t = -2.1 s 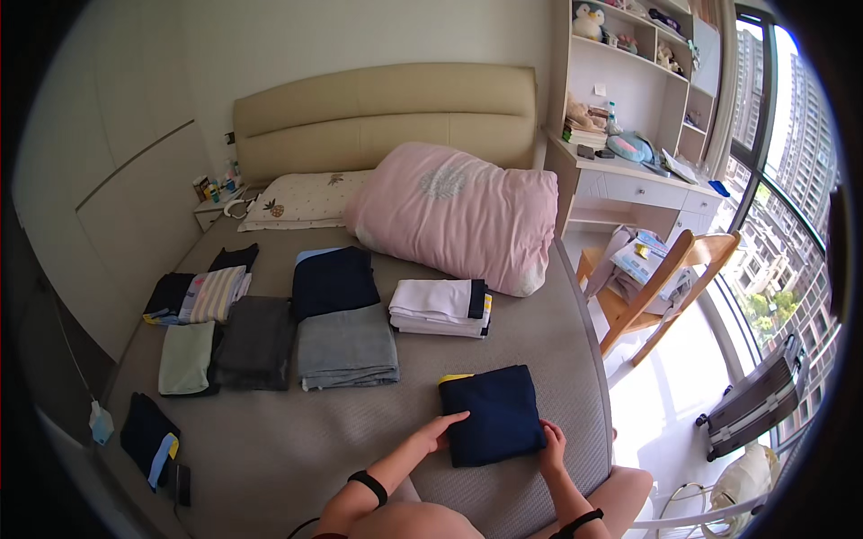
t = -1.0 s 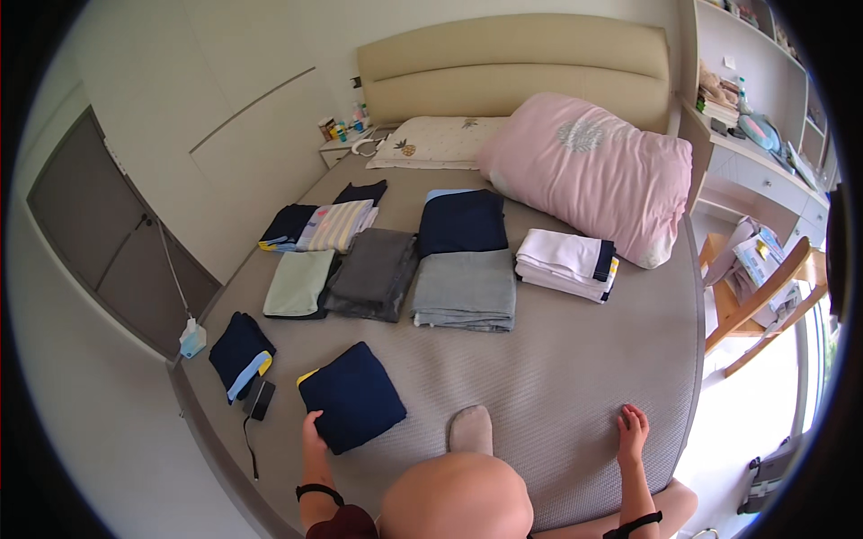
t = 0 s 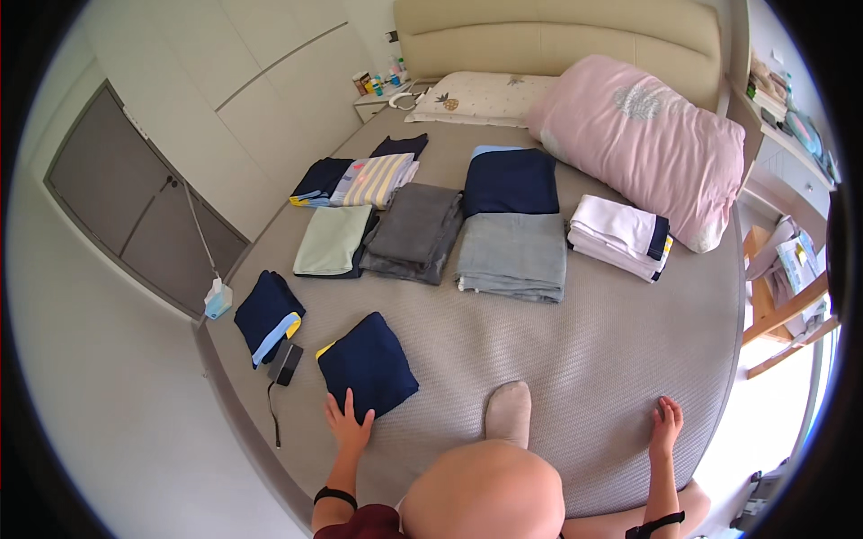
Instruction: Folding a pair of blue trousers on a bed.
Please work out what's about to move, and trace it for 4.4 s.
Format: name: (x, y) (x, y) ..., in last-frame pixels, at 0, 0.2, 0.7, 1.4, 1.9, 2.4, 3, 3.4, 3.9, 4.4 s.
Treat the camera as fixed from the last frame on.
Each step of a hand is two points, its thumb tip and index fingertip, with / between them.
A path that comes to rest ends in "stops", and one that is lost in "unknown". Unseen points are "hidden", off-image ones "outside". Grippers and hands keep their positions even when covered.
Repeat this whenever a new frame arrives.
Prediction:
folded navy trousers with yellow trim: (368, 365) (372, 355) (381, 337) (381, 337) (381, 337) (381, 337) (384, 327) (393, 313) stops
black power bank with cord: (286, 362) (286, 362) (286, 362) (286, 362) (286, 362) (286, 362) (286, 362) (291, 354) (302, 350) (390, 220)
left hand: (372, 413)/(349, 391) (382, 404)/(355, 380) (417, 347)/(411, 327) (453, 345)/(435, 322) (381, 331)/(380, 322) (403, 316)/(396, 318) (366, 349)/(348, 356) (297, 361)/(269, 355) (309, 362)/(291, 367) (391, 232)/(365, 224)
right hand: (669, 406)/(666, 399) (673, 408)/(670, 401) (670, 397)/(667, 394) (651, 399)/(647, 398) (652, 399)/(647, 398) (653, 400)/(648, 399) (660, 397)/(655, 396) (669, 397)/(664, 396) (668, 393)/(665, 394) (663, 402)/(658, 402)

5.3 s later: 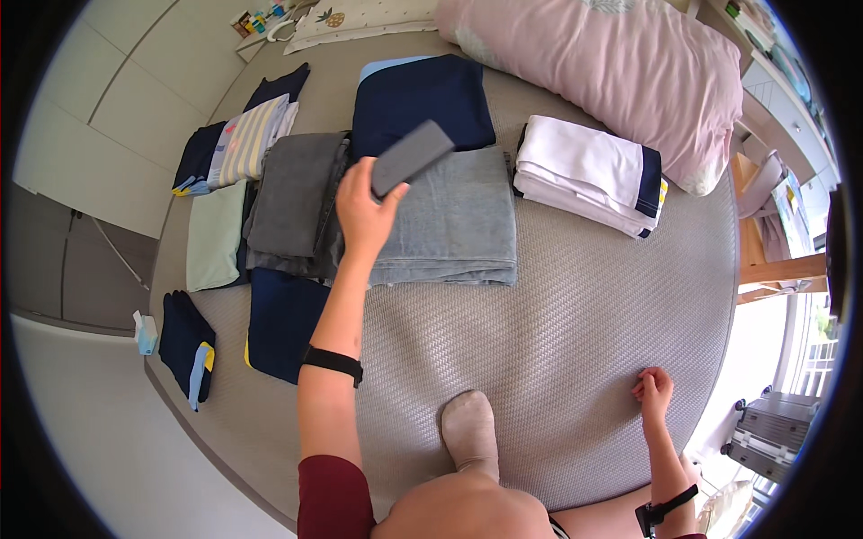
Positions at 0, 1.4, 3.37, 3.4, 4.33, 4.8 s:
black power bank with cord: (410, 158) (306, 174) stops
navy trousers with yellow and light blue stripes: (186, 346) (184, 348) (593, 438) (593, 450) (613, 392) (621, 411)
left hand: (405, 184)/(378, 160) (196, 356)/(219, 351) (488, 430)/(478, 412) (485, 435)/(466, 414) (491, 371)/(480, 362) (511, 434)/(527, 414)
right hand: (648, 375)/(641, 378) (667, 353)/(662, 361) (765, 400)/(769, 375) (780, 402)/(784, 375) (786, 410)/(792, 403) (643, 398)/(658, 359)

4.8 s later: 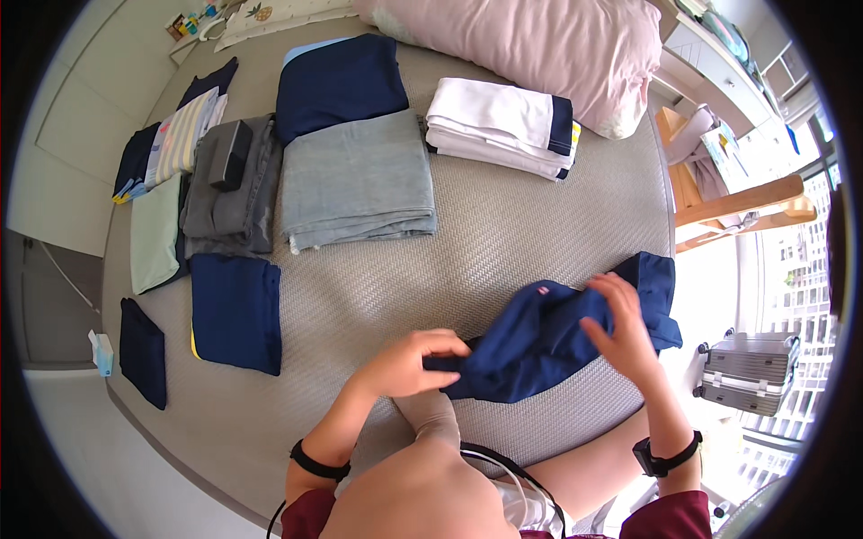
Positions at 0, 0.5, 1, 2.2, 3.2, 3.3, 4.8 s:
navy trousers with yellow and light blue stripes: (560, 331) (577, 309) (627, 356) hidden (746, 430) (760, 395) (523, 313)
left hand: (455, 381)/(467, 358) (498, 391)/(499, 359) (491, 327)/(513, 312) unknown
right hand: (587, 328)/(593, 285) (527, 381)/(529, 352) (655, 402)/(681, 388) unknown

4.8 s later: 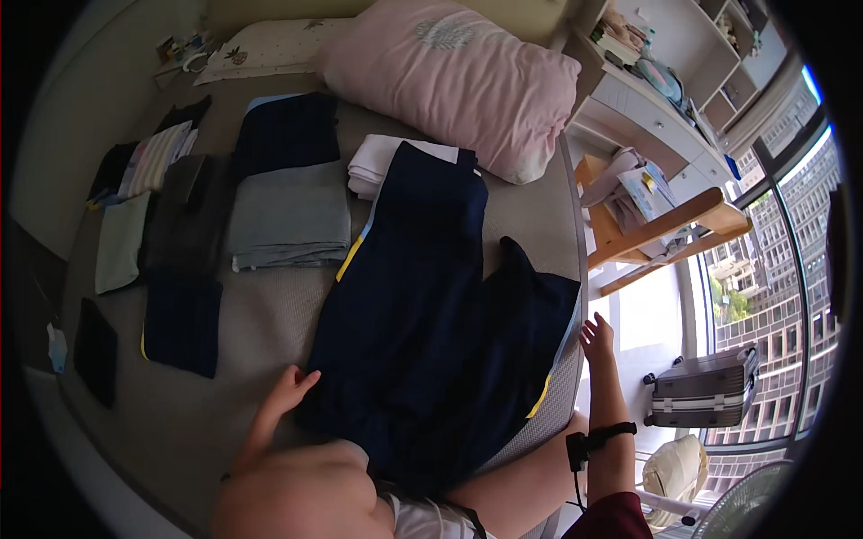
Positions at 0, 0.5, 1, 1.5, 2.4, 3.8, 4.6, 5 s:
navy trousers with yellow and light blue stripes: (438, 344) (436, 331) (431, 335) (433, 334) (415, 312) (367, 351) (367, 342) (351, 326)
left hand: (317, 376)/(303, 380) (324, 395)/(301, 397) (318, 396)/(314, 395) (312, 416)/(313, 399) (331, 365)/(332, 339) (196, 398)/(213, 390) (284, 460)/(312, 463) (244, 423)/(274, 427)
right hand: (593, 314)/(588, 315) (622, 324)/(619, 325) (529, 353)/(531, 342) (443, 491)/(438, 465) (376, 394)/(375, 385) (516, 350)/(515, 346) (494, 447)/(478, 429) (489, 340)/(490, 330)

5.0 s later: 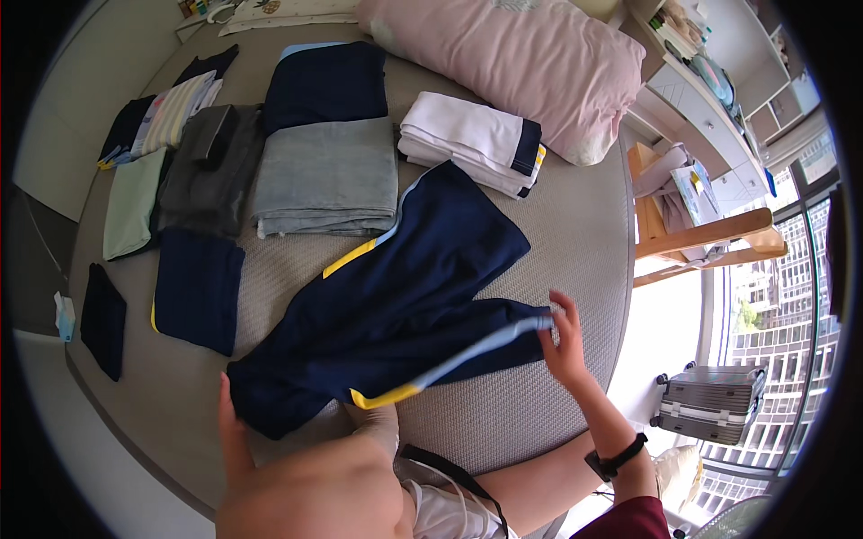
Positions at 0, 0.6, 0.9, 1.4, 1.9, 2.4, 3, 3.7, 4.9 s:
navy trousers with yellow and light blue stripes: (394, 307) (398, 324) (410, 384) (420, 373) (416, 368) (415, 368) (461, 363) (451, 375) (450, 317)
left hand: (267, 409)/(298, 411) (225, 375)/(246, 369) (228, 373)/(244, 370) (333, 445)/(348, 443) (231, 371)/(240, 367) (236, 376)/(240, 370) (158, 353)/(146, 323) (167, 355)/(157, 325) (271, 356)/(278, 343)
right hand: (537, 332)/(540, 322) (546, 291)/(542, 296) (562, 407)/(566, 411) (554, 336)/(555, 333) (551, 319)/(556, 315) (544, 322)/(552, 310) (737, 377)/(743, 362) (721, 375)/(728, 368) (608, 387)/(614, 382)

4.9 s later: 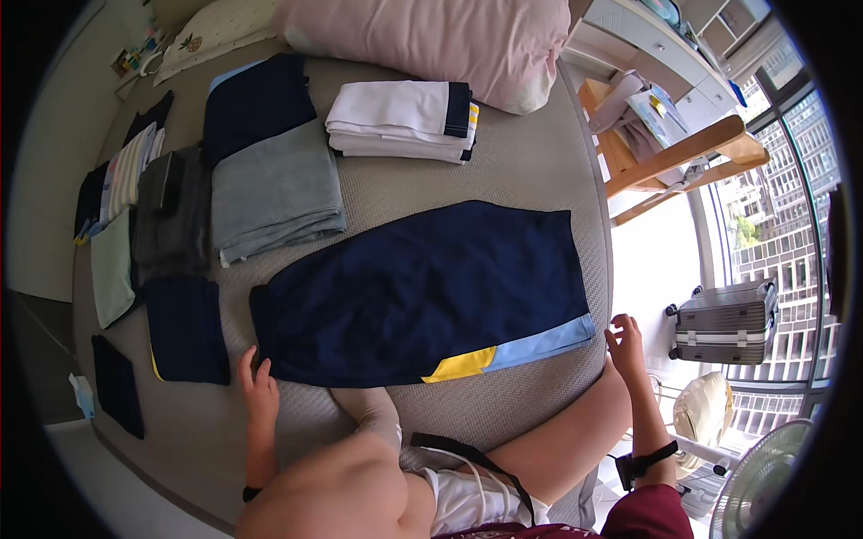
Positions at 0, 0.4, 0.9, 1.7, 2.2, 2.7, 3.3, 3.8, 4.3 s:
left hand: (264, 375)/(267, 361) (267, 371)/(258, 360) (261, 363)/(257, 361) (248, 360)/(253, 352) (266, 370)/(256, 353) (350, 316)/(339, 283) (356, 326)/(348, 293) (358, 309)/(348, 280) (317, 266)/(312, 263)
right hand: (608, 332)/(613, 326) (592, 327)/(596, 326) (596, 330)/(600, 333) (596, 343)/(602, 342) (589, 344)/(597, 332) (558, 327)/(553, 315) (535, 355)/(533, 327) (513, 340)/(521, 312) (472, 328)/(478, 294)

